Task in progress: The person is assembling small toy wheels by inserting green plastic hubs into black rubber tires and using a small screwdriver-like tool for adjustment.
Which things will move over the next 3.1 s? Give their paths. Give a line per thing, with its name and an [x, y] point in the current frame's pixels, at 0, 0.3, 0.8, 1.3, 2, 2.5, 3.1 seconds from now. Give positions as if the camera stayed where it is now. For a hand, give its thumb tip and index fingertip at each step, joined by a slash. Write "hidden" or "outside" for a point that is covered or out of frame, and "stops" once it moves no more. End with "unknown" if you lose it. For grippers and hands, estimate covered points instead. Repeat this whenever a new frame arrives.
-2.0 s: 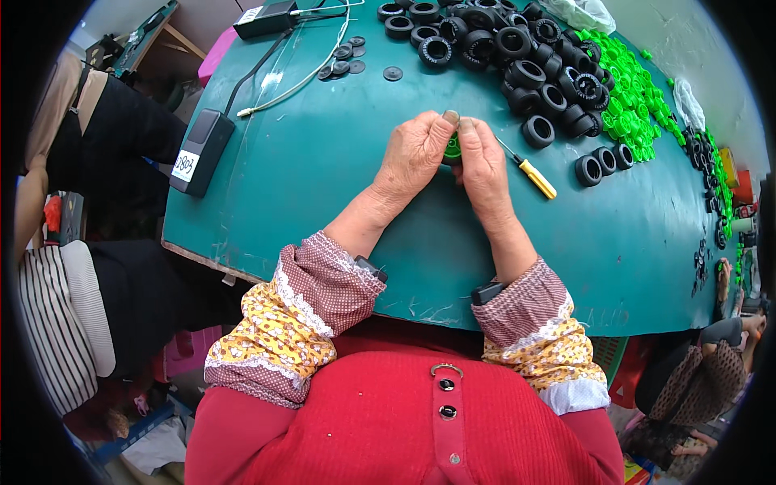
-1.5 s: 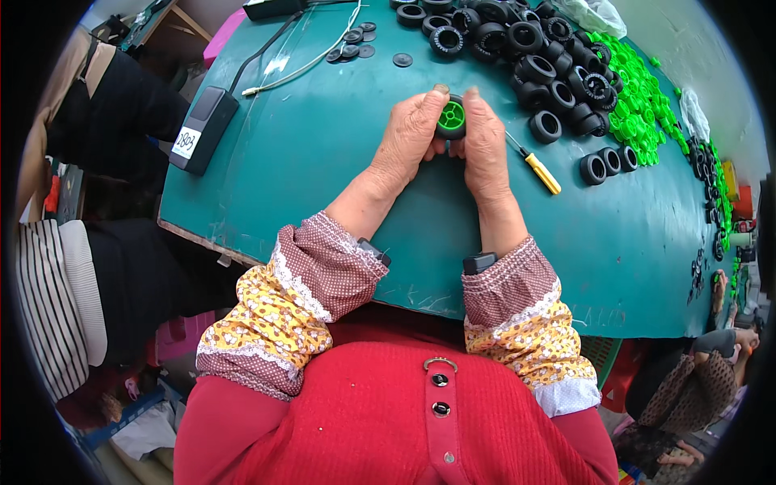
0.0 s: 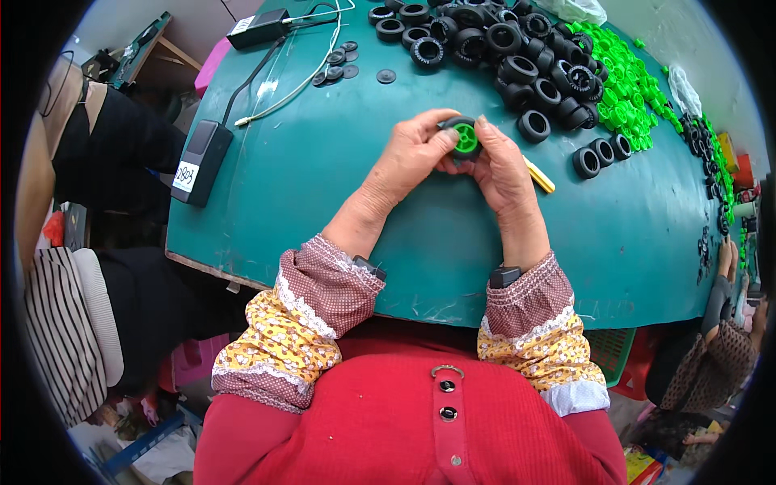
black toy wheel with green hub: [462, 138] [447, 130] [453, 142] [456, 140] [439, 141] [560, 192] hidden
left hand: [461, 136]/[464, 120] [448, 132]/[447, 117] [459, 151]/[456, 136] [462, 153]/[455, 136] [428, 117]/[442, 120] [421, 107]/[438, 123] [409, 114]/[417, 121]
right hand: [480, 119]/[462, 127] [467, 124]/[451, 129] [468, 123]/[455, 127] [476, 119]/[456, 125] [423, 164]/[439, 119] [536, 216]/[577, 177] [626, 356]/[651, 349]

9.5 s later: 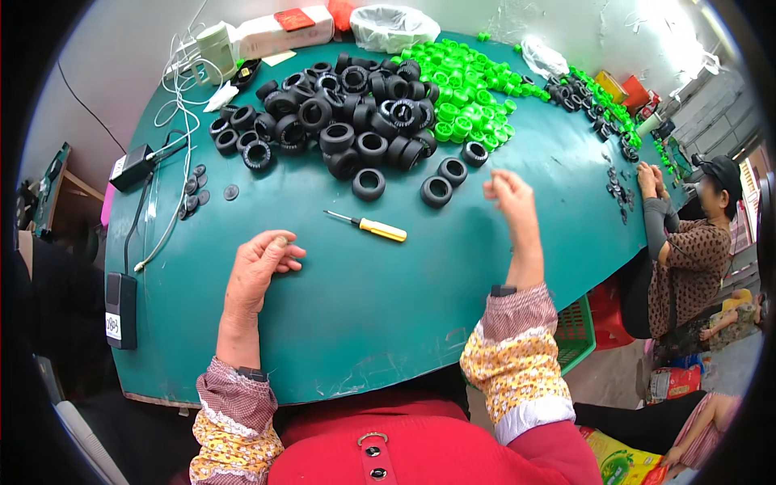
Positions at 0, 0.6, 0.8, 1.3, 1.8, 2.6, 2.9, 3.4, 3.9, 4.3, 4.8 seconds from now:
black rubber tire: [436, 190] [425, 183] [313, 213] [263, 253] [265, 264] [263, 236] [268, 242] [272, 238] [311, 255] [322, 257] [325, 259]
green plastic hub: hidden hidden hidden hidden [506, 136] [341, 206] [291, 237] [291, 234] [331, 252] [340, 254] [342, 257]
left hand: [280, 238]/[293, 238] [296, 243]/[304, 242] [279, 230]/[307, 232] [240, 228]/[274, 235] [245, 239]/[275, 246] [242, 215]/[271, 213] [251, 221]/[277, 216] [275, 224]/[290, 217] [343, 268]/[323, 232] [348, 278]/[323, 225] [347, 277]/[327, 228]
right hand: [495, 178]/[489, 174] [418, 195]/[441, 174] [319, 232]/[330, 195] [430, 159]/[439, 144] [501, 147]/[513, 131] [337, 207]/[337, 194] [280, 239]/[294, 224] [291, 228]/[294, 218] [338, 185]/[310, 203] [344, 183]/[315, 210] [355, 185]/[317, 211]

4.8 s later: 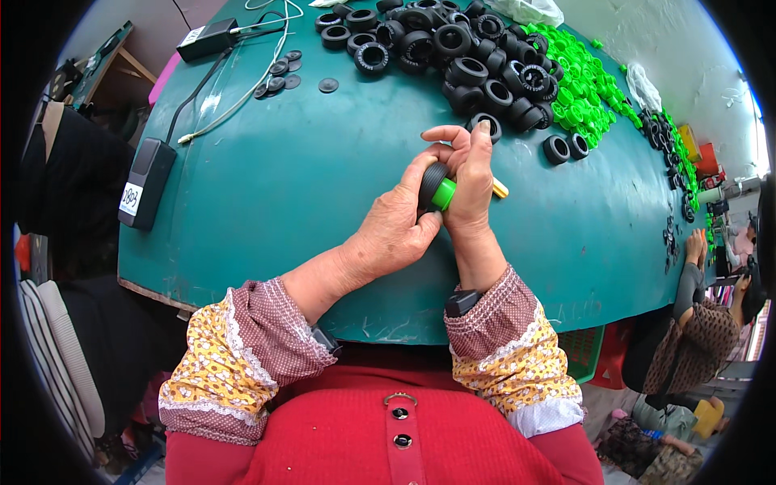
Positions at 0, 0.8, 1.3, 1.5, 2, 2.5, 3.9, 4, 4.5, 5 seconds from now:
black rubber tire: [433, 187] [396, 149] [399, 150] [400, 153] [401, 149] [406, 150] [398, 152] [401, 149] [399, 148] [400, 156]
green plastic hub: [444, 193] [401, 150] [403, 153] [404, 157] [406, 153] [406, 149] [402, 153] [405, 154] [403, 152] [405, 159]
left hand: [442, 216]/[437, 157] [405, 152]/[407, 131] [406, 146]/[406, 138] [404, 147]/[402, 139] [409, 151]/[404, 132] [407, 153]/[397, 126] [412, 156]/[412, 159] [416, 159]/[414, 158] [409, 161]/[409, 164] [417, 172]/[418, 172]
right hand: [487, 125]/[431, 137] [442, 125]/[420, 132] [410, 150]/[402, 148] [411, 152]/[406, 140] [408, 156]/[406, 139] [425, 157]/[412, 130] [424, 140]/[401, 146] [428, 136]/[405, 142] stops

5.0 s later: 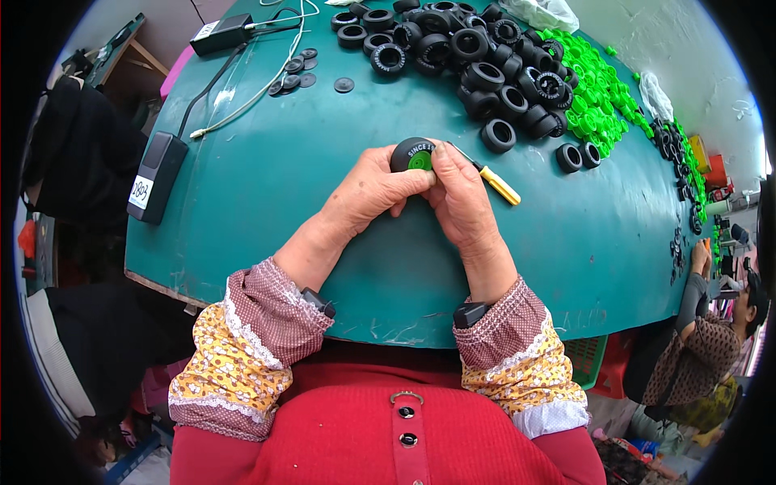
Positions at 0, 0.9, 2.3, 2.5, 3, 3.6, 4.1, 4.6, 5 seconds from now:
black rubber tire: [415, 159] [408, 166] [413, 165] [412, 166] [406, 146] [414, 157] [417, 163] [412, 167] [407, 144]
green plastic hub: [420, 162] [412, 171] [417, 169] [417, 169] [408, 148] [418, 160] [423, 168] [417, 172] [408, 144]
left hand: [431, 176]/[432, 175] [414, 185]/[412, 192] [427, 183]/[430, 188] [429, 185]/[429, 188] [418, 150]/[413, 152] [431, 170]/[430, 168] [437, 180]/[434, 184] [430, 184]/[428, 187] [424, 146]/[423, 154]
right hand: [443, 141]/[415, 141] [429, 150]/[413, 146] [438, 145]/[413, 148] stops

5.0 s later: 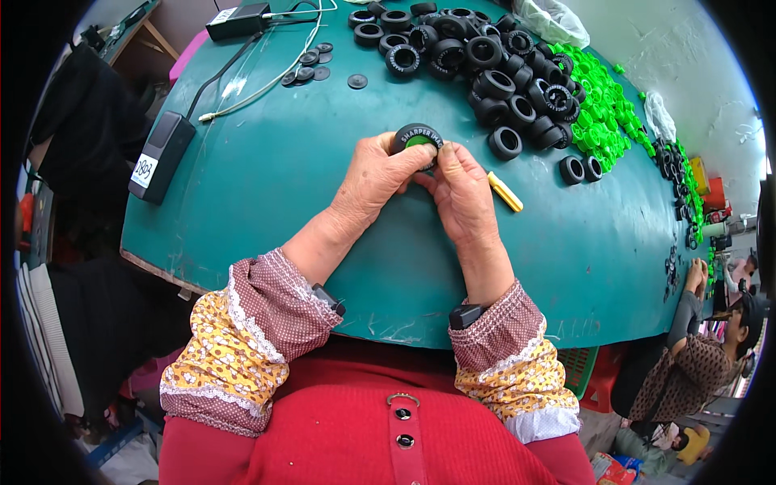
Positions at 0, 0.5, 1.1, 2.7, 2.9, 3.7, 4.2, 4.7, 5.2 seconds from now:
black rubber tire: [418, 144] [419, 152] [422, 157] [425, 160] [423, 162] [422, 157] [423, 158] [412, 164] [422, 166]
green plastic hub: [420, 144] [423, 154] [426, 160] [429, 163] [428, 165] [422, 157] [423, 158] [412, 164] [422, 166]
left hand: [436, 147]/[433, 154] [438, 163]/[436, 174] [443, 173]/[438, 180] [440, 175]/[435, 181] [437, 179]/[435, 181] [402, 120]/[421, 140] [418, 143]/[426, 148] [413, 130]/[411, 146] [423, 135]/[425, 144]
right hand: [449, 143]/[429, 146] [449, 144]/[426, 140] [449, 144]/[424, 148] [451, 142]/[426, 153] [451, 140]/[426, 151] [406, 181]/[432, 139] [424, 159]/[436, 140] [437, 146]/[409, 165] [447, 146]/[418, 158]

